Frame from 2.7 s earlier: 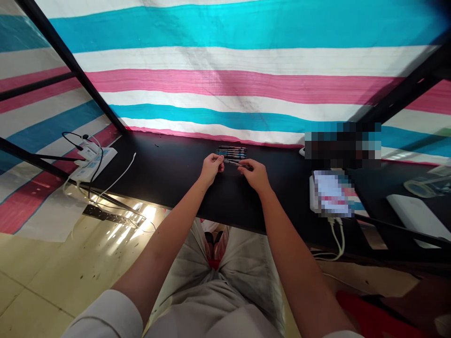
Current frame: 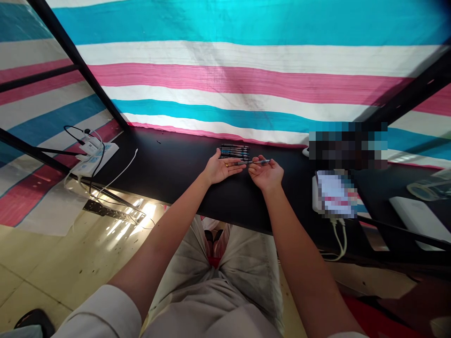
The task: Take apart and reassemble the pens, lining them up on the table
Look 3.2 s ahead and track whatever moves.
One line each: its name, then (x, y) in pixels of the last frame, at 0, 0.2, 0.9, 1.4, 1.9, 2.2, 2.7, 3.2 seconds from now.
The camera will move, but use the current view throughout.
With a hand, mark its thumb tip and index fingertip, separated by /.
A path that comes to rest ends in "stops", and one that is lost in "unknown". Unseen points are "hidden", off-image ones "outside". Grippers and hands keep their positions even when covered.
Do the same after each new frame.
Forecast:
black and clear pen: (255, 162) (255, 162) (255, 162) (255, 162) (237, 164) (234, 163) stops
left hand: (222, 145)/(239, 159) (222, 145)/(238, 159) (221, 148)/(239, 161) (232, 152)/(237, 161) (225, 164)/(230, 162) (223, 162)/(227, 161) (221, 160)/(220, 161) (226, 165)/(223, 173)
right hand: (269, 156)/(262, 157) (270, 157)/(262, 156) (270, 156)/(260, 154) (269, 154)/(259, 155) (248, 167)/(246, 164) (247, 166)/(243, 164) (248, 166)/(243, 164) (249, 170)/(248, 172)

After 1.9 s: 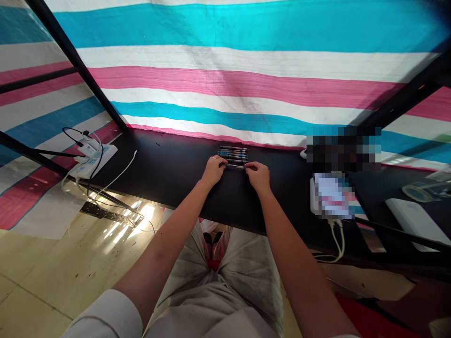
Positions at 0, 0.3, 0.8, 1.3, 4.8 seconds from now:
left hand: (224, 166)/(229, 164) (222, 163)/(226, 163) (220, 162)/(219, 163) (225, 167)/(222, 174) (217, 161)/(222, 161)
right hand: (247, 169)/(244, 166) (246, 168)/(241, 166) (246, 168)/(241, 166) (247, 172)/(247, 174) (294, 159)/(286, 161)

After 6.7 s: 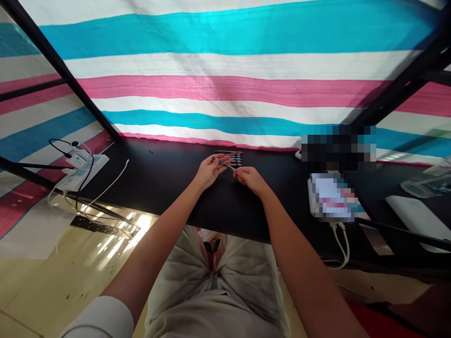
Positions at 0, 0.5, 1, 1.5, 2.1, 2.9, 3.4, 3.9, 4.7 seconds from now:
left hand: (220, 156)/(222, 157) (222, 155)/(223, 158) (224, 156)/(224, 161) (228, 160)/(224, 158) (229, 162)/(224, 162) (230, 161)/(219, 169) (228, 160)/(224, 168) (217, 154)/(211, 164) (223, 156)/(216, 165)

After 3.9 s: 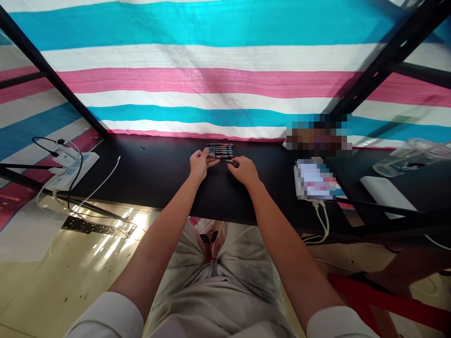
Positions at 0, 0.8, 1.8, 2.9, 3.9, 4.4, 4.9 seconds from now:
left hand: (209, 146)/(204, 156) (215, 147)/(209, 157) (203, 142)/(204, 148) (213, 145)/(211, 151) (222, 158)/(220, 154) stops

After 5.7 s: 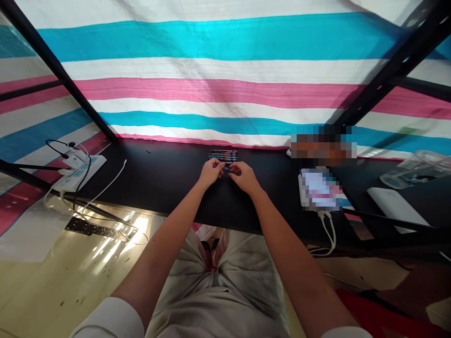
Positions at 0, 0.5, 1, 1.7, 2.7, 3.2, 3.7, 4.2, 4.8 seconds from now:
black and clear pen: (228, 168) (228, 170) (235, 161) (243, 164) (243, 165) (243, 164) (239, 164) (232, 165) (226, 174)
left hand: (225, 163)/(221, 168) (226, 164)/(222, 168) (226, 159)/(221, 164) (218, 150)/(226, 165) (210, 149)/(228, 163) (210, 150)/(229, 163) (229, 158)/(227, 164) (223, 167)/(225, 167) (220, 173)/(220, 175)
right hand: (230, 174)/(229, 168) (234, 171)/(230, 173) (250, 154)/(243, 158) (255, 158)/(247, 160) (256, 163)/(253, 160) (257, 163)/(253, 157) (256, 161)/(251, 156) (240, 167)/(241, 161) (235, 174)/(231, 174)

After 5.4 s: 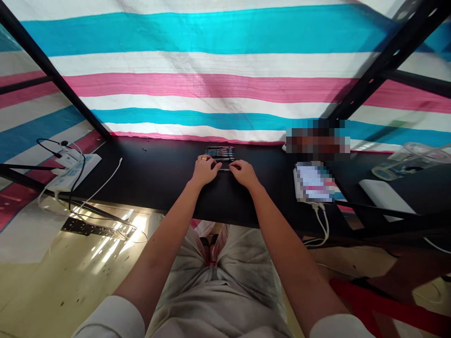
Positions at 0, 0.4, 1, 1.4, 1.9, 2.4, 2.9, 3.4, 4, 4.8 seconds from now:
left hand: (220, 164)/(217, 165) (220, 162)/(218, 167) (217, 156)/(218, 152) (217, 151)/(215, 152) (215, 149)/(215, 153) (220, 152)/(217, 150) (222, 155)/(220, 157) (224, 156)/(219, 159) (224, 156)/(219, 160) (207, 150)/(204, 156)
right hand: (231, 167)/(228, 168) (232, 166)/(231, 165) (233, 158)/(238, 151) (230, 159)/(232, 165) (228, 163)/(224, 164) (233, 163)/(230, 161) (232, 166)/(229, 165) (231, 167)/(227, 166) (231, 166)/(227, 166) (238, 165)/(236, 163)

